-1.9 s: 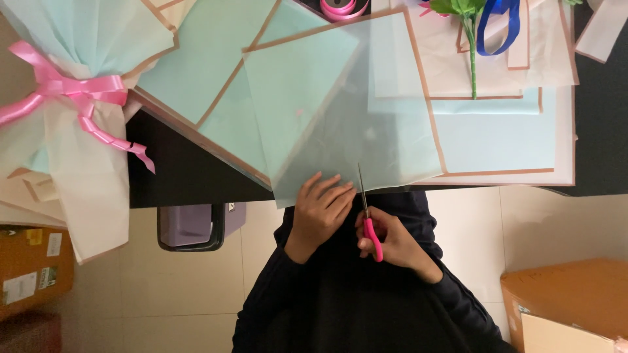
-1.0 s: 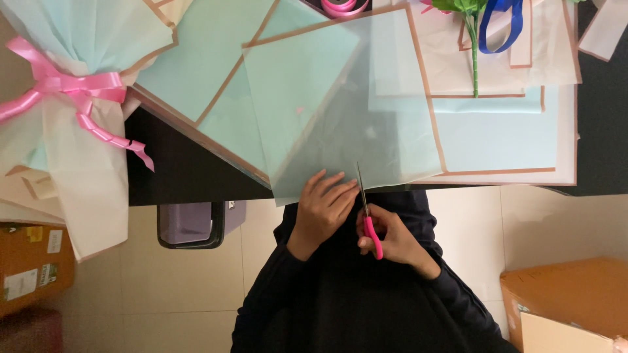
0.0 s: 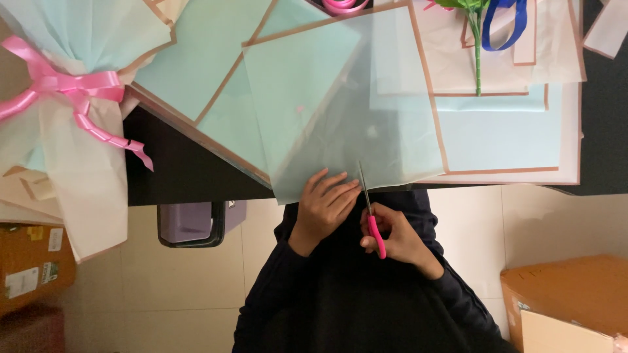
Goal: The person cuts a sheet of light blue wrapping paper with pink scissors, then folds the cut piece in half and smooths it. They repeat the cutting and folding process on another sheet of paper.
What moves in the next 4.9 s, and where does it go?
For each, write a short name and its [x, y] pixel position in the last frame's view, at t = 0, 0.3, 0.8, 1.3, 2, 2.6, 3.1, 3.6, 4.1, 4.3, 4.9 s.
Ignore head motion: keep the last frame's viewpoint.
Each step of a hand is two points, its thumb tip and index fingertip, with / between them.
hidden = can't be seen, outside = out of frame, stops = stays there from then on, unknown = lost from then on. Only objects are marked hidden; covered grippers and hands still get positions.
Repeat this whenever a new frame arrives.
pink-handled scissors: [371, 215] [371, 215] [369, 216] [371, 215] [479, 150] [466, 109] [470, 103] stops
light blue wrapping paper sheet with brown trim: [344, 106] [345, 106] [346, 106] [345, 106] [335, 91] [354, 124] [356, 126] [366, 112] [331, 124] [328, 114] [330, 145]
left hand: [358, 191]/[362, 187] [359, 191]/[362, 188] [358, 191]/[363, 188] [359, 189]/[362, 187] [353, 173]/[352, 172] [344, 167]/[331, 138] [328, 67]/[309, 32] [287, 43]/[278, 41] [258, 173]/[263, 168] [263, 173]/[273, 174] [254, 143]/[255, 150]
right hand: [357, 245]/[359, 225] [357, 245]/[359, 225] [355, 246]/[358, 229] [357, 247]/[358, 228] [450, 184]/[470, 141] [481, 119]/[482, 113] [428, 145]/[454, 120] [477, 73]/[498, 59] [436, 193]/[420, 180] [431, 173]/[418, 175] [421, 128]/[425, 121]

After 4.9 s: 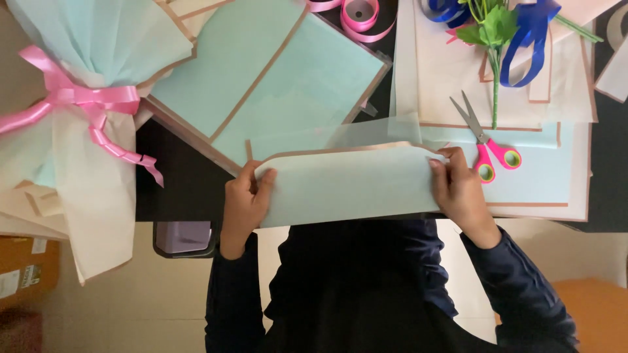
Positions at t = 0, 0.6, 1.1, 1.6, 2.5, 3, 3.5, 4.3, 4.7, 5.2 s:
light blue wrapping paper sheet with brown trim: [348, 178] [330, 166] [330, 161] [330, 157] [332, 161] [334, 165] [336, 178] [461, 124] [448, 123] [439, 119]
left hand: [270, 171]/[270, 177] [254, 160]/[252, 165] [260, 182]/[247, 169] [261, 180]/[247, 171] [347, 218]/[321, 178] [349, 223]/[318, 180] [340, 229]/[321, 193] [391, 165]/[401, 141] [429, 197]/[424, 156] [424, 195]/[420, 152]
right hand: [436, 163]/[439, 156] [417, 158]/[421, 155] [415, 150]/[425, 149] [410, 142]/[422, 136] [321, 223]/[319, 185] [369, 222]/[400, 172] [367, 233]/[350, 214] [482, 180]/[466, 169] [454, 177]/[447, 156] [434, 190]/[457, 155]

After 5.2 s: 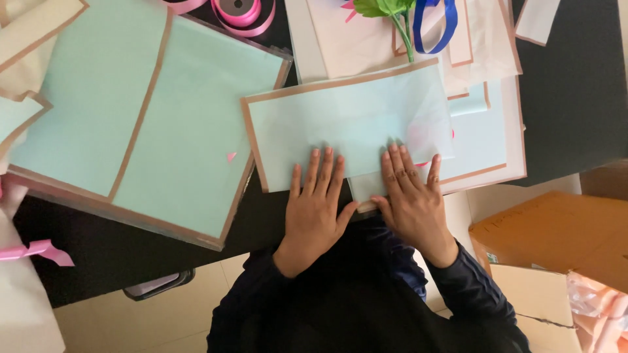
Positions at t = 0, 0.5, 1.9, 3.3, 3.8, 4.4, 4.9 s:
light blue wrapping paper sheet with brown trim: [348, 126] [348, 128] [364, 165] [309, 177] [296, 165] [281, 143] [192, 62]
small scrap of clear tape: hidden hidden [327, 128] [289, 86] [286, 91] hidden hidden
left hand: [359, 201]/[343, 158] [348, 193]/[343, 162] [278, 93]/[278, 81] [266, 115]/[258, 112] [242, 105]/[230, 103] [194, 87]/[184, 94] [240, 140]/[227, 123]
right hand: [366, 197]/[382, 153] [392, 178]/[389, 154] [421, 107]/[428, 127] [303, 88]/[294, 84] [300, 87]/[291, 85] [311, 117]/[307, 119] [333, 141]/[303, 115]

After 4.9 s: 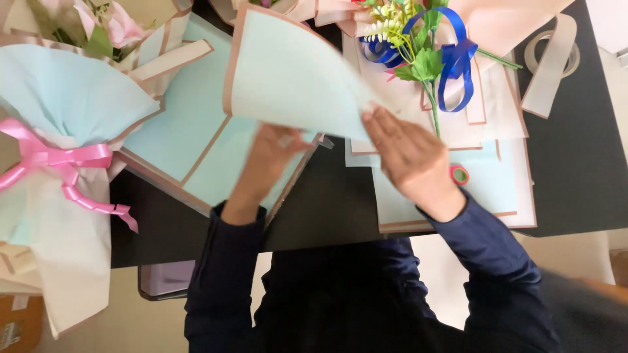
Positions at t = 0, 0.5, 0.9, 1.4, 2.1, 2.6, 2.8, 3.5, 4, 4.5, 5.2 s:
light blue wrapping paper sheet with brown trim: [299, 78] [294, 115] [250, 116] [274, 129] [294, 133] [300, 138] [302, 139] [309, 153] [309, 153] [312, 157] [318, 163]
small scrap of clear tape: hidden [349, 132] [337, 131] [336, 134] hidden hidden hidden hidden hidden hidden hidden
left hand: [310, 137]/[304, 124] [278, 139]/[277, 149] [212, 112]/[222, 109] [249, 118]/[247, 119] [273, 121]/[267, 124] [286, 123]/[278, 127] [286, 124]/[281, 130] [275, 121]/[280, 123] [273, 121]/[280, 122] [275, 123]/[283, 124] [285, 131]/[289, 136]
right hand: [382, 136]/[363, 118] [357, 161]/[353, 147] [341, 137]/[340, 133] [340, 141]/[340, 134] [341, 134]/[333, 129] [345, 130]/[341, 126] [353, 111]/[341, 119] [345, 130]/[345, 138] [345, 131]/[346, 138] [346, 124]/[344, 131] [358, 112]/[357, 120]

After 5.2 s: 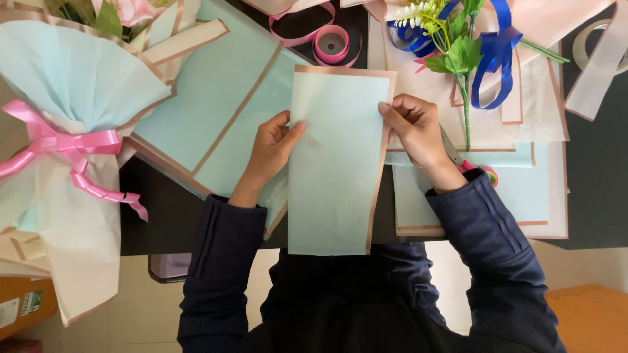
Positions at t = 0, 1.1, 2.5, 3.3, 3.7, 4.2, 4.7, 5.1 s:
light blue wrapping paper sheet with brown trim: [337, 160] [338, 171] [353, 264] [394, 236] [414, 217] [389, 166] [349, 149] [376, 144]
left hand: [303, 124]/[306, 129] [309, 125]/[309, 130] [366, 206]/[368, 206] [365, 218]/[363, 222] [351, 206]/[354, 207] [341, 232]/[328, 235] [379, 222]/[372, 224] [417, 252]/[390, 230]
right hand: [383, 106]/[381, 115] [378, 109]/[376, 122] [376, 199]/[378, 200] [412, 186]/[400, 165] [410, 181]/[412, 184] [456, 158]/[437, 146] [395, 185]/[402, 179] [410, 190]/[407, 193]

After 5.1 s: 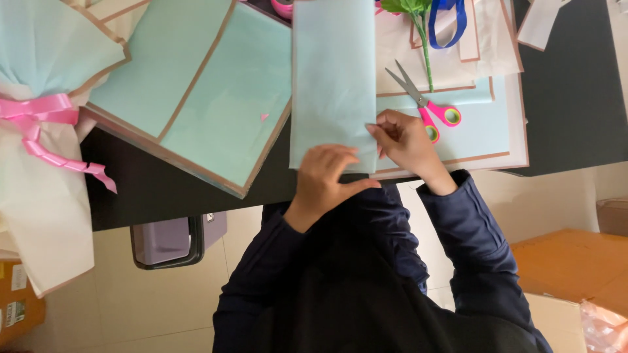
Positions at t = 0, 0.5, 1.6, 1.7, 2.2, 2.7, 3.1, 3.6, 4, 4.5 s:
pink-handled scissors: [423, 102] [423, 102] [422, 104] [423, 102] [357, 141] [304, 113] [292, 81] [303, 81] [323, 99] [362, 141]
light blue wrapping paper sheet with brown trim: [334, 83] [333, 65] [320, 77] [311, 67] [228, 55] outside outside outside outside [236, 35]
left hand: [383, 183]/[355, 165] [327, 138]/[295, 99] [322, 136]/[324, 113] [318, 132]/[317, 107] [243, 131]/[224, 101] [150, 23]/outside [173, 19]/outside [201, 39]/[183, 6] [211, 59]/[190, 24] [252, 111]/[237, 76]
right hand: [373, 130]/[371, 133] [396, 120]/[392, 119] [432, 133]/[436, 107] [431, 134]/[434, 107] [363, 178]/[345, 145] [312, 144]/[286, 135] [299, 98]/[277, 106] [323, 99]/[291, 104] [345, 124]/[309, 122] [395, 170]/[348, 162]

